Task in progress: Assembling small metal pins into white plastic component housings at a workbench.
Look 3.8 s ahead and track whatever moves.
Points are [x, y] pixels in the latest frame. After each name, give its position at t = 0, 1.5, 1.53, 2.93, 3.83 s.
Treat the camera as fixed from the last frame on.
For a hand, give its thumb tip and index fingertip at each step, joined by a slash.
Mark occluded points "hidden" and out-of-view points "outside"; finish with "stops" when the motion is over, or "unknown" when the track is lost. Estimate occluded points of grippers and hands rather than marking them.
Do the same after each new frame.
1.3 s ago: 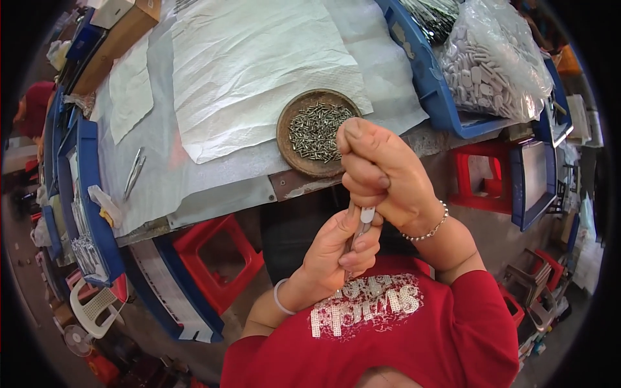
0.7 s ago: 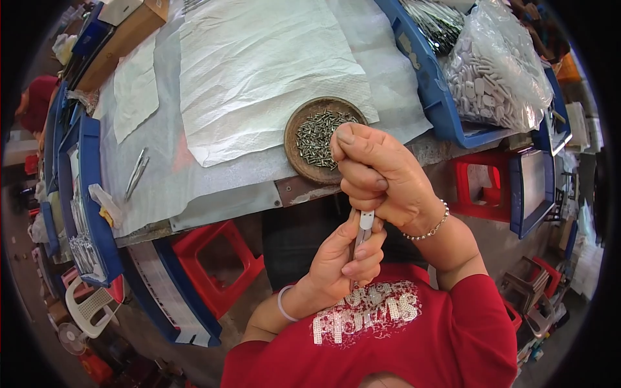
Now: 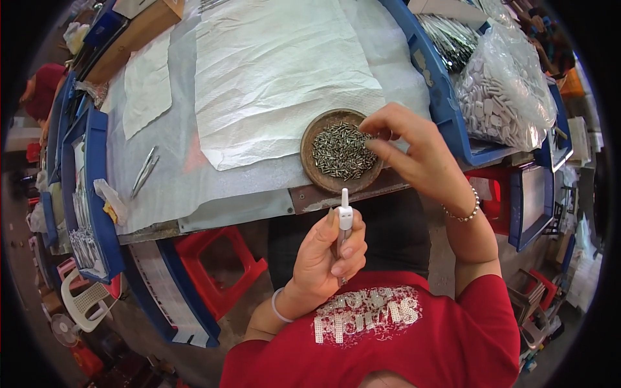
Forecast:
metal compass with white plastic cap: [343, 233] [332, 224] [332, 225] [353, 238] [348, 226]
left hand: [326, 212]/[357, 225] [316, 205]/[342, 216] [317, 205]/[342, 217] [341, 230]/[355, 229] [334, 218]/[360, 227]
right hand: [375, 144]/[371, 125] [374, 161]/[369, 146] [376, 167]/[370, 151] [360, 247]/[348, 224] [376, 157]/[374, 140]

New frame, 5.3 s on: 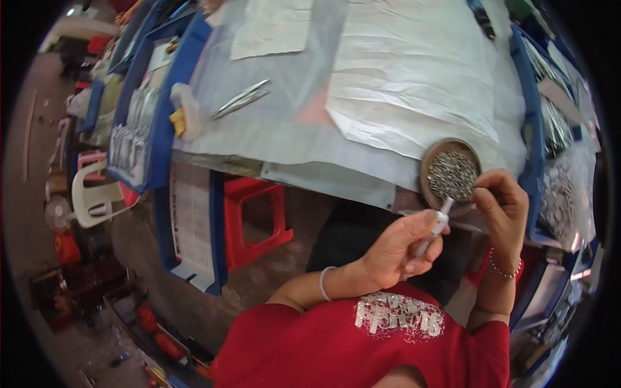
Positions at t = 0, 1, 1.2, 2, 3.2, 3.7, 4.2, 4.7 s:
metal compass with white plastic cap: [433, 233] [436, 231] [441, 239] [432, 264] [410, 256] outside outside outside
left hand: [429, 217]/[443, 230] [424, 216]/[435, 226] [434, 232]/[442, 234] [432, 235]/[448, 259] [423, 223]/[430, 236] [324, 127]/[335, 102] [335, 170]/[324, 124] [324, 178]/[323, 143]
right hand: [476, 190]/[476, 186] [446, 229]/[451, 212] [445, 242]/[444, 227] [486, 179]/[477, 194] [440, 265]/[448, 252] [447, 11]/[445, 6] outside outside

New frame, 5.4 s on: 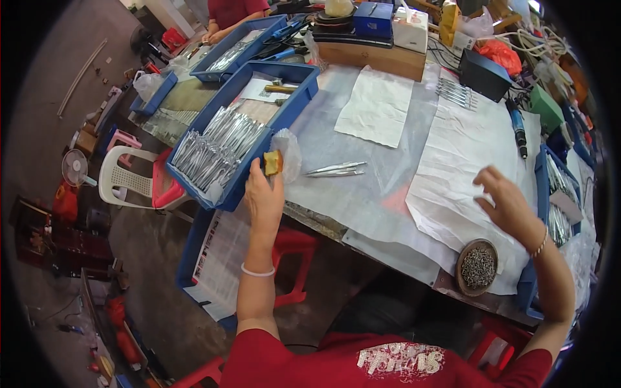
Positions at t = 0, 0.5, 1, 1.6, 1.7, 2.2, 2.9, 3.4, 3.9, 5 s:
piece of yellow cake: [273, 162] [281, 157] [279, 166] [396, 287] [402, 292] [436, 384] hidden hidden hidden hidden
white paper cake liner: [286, 155] [293, 149] [292, 154] [405, 298] [411, 302] [445, 358] [508, 381] [512, 375] [474, 342] hidden
left hand: [278, 174]/[257, 161] [278, 172]/[264, 153] [274, 184]/[262, 173] [367, 299]/[363, 268] [378, 301]/[380, 271] [398, 376]/[418, 352] outside outside/[510, 371] [476, 328]/[483, 319] [463, 338]/[471, 320]
right hand: [481, 202]/[482, 187] [447, 313]/[448, 293] [388, 266]/[389, 240] [418, 258]/[411, 254] [430, 264]/[423, 259] [463, 335]/[458, 327] [497, 378]/[502, 367] [506, 361]/[510, 351] [469, 353]/[484, 337] [472, 315]/[471, 315]

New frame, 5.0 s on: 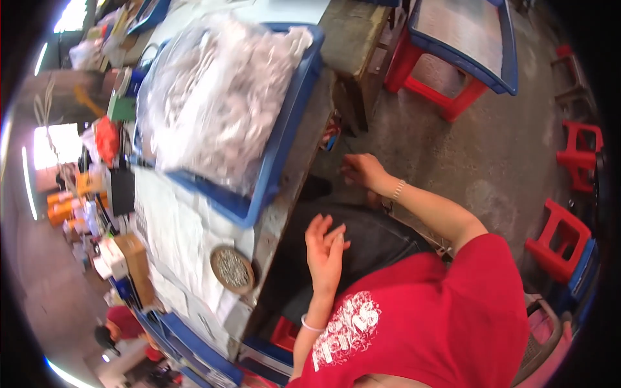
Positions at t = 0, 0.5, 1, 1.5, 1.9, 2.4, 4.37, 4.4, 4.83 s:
silver metal compass leg: [203, 323] [203, 323] [203, 323] [203, 323] [203, 323] [203, 323] [203, 323] [203, 323] [198, 335]
left hand: [341, 236]/[324, 217] [323, 243]/[323, 237] [317, 244]/[319, 236] [309, 266]/[307, 259] [283, 284]/[259, 289] [261, 284]/[255, 280] [214, 345]/[210, 343] [209, 341]/[204, 338] [200, 313]/[201, 313]
right hand: [347, 172]/[349, 170] [315, 147]/[317, 148] [312, 209]/[315, 208] [295, 202]/[291, 201] [299, 257]/[292, 223] [274, 243]/[262, 230] [302, 312]/[300, 306] [303, 312]/[301, 306] [319, 307]/[316, 300]

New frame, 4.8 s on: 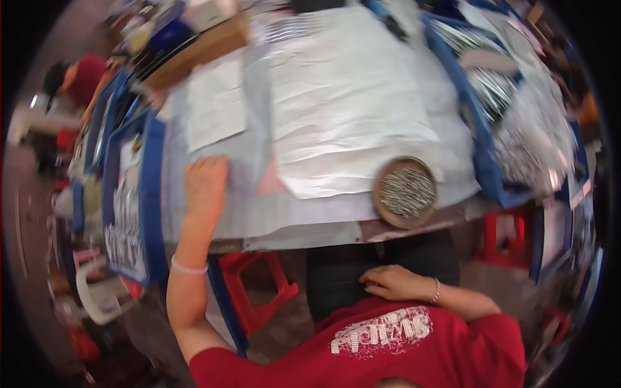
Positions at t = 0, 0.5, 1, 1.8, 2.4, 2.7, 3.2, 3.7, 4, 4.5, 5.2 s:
silver metal compass leg: [188, 204] [187, 214] [373, 265] [412, 264] [398, 269] [397, 271] [394, 283] [411, 270] [399, 274] [398, 290] [401, 291]
left hand: [220, 171]/[220, 172] [166, 224]/[158, 205] [345, 281]/[344, 274] [339, 268]/[338, 267] [317, 266]/[318, 267] [305, 275]/[307, 276] [297, 315]/[299, 317] [406, 283]/[402, 252] [396, 290]/[392, 266] [399, 290]/[403, 285] [404, 290]/[411, 280]
right hand: [368, 291]/[364, 282] [360, 293]/[356, 284] [396, 275]/[377, 272] [438, 252]/[410, 278] [418, 258]/[398, 278] [417, 260]/[396, 280] [409, 276]/[390, 290] [408, 270]/[404, 275] [403, 266]/[400, 265] [401, 266]/[397, 266] [401, 269]/[399, 271]

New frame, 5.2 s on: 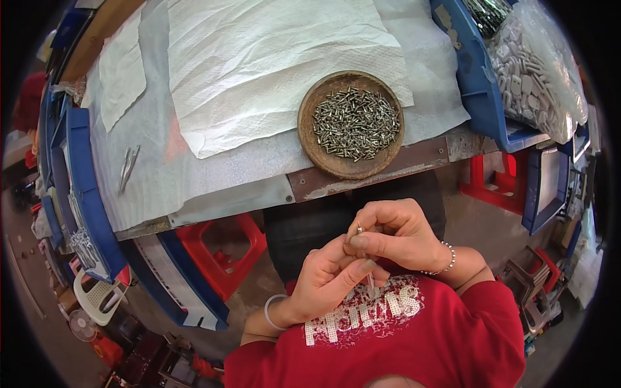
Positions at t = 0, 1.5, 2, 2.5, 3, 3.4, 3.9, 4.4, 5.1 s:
silver metal compass leg: [366, 258] [326, 227] [321, 263] [334, 271] [336, 231] [357, 233] [364, 245] [368, 256] [371, 257]
silver compass leg with thumbscrew: hidden hidden hidden hidden [360, 253] [370, 239] [373, 235] [374, 258] [378, 257]
left hand: [365, 263]/[377, 246] [319, 256]/[315, 244] [315, 270]/[327, 262] [325, 258]/[320, 228] [337, 243]/[336, 226] [353, 244]/[349, 233] [367, 244]/[361, 238] [375, 230]/[374, 227] [383, 233]/[384, 230]
right hand: [358, 237]/[357, 240] [559, 163]/[559, 143] outside unknown

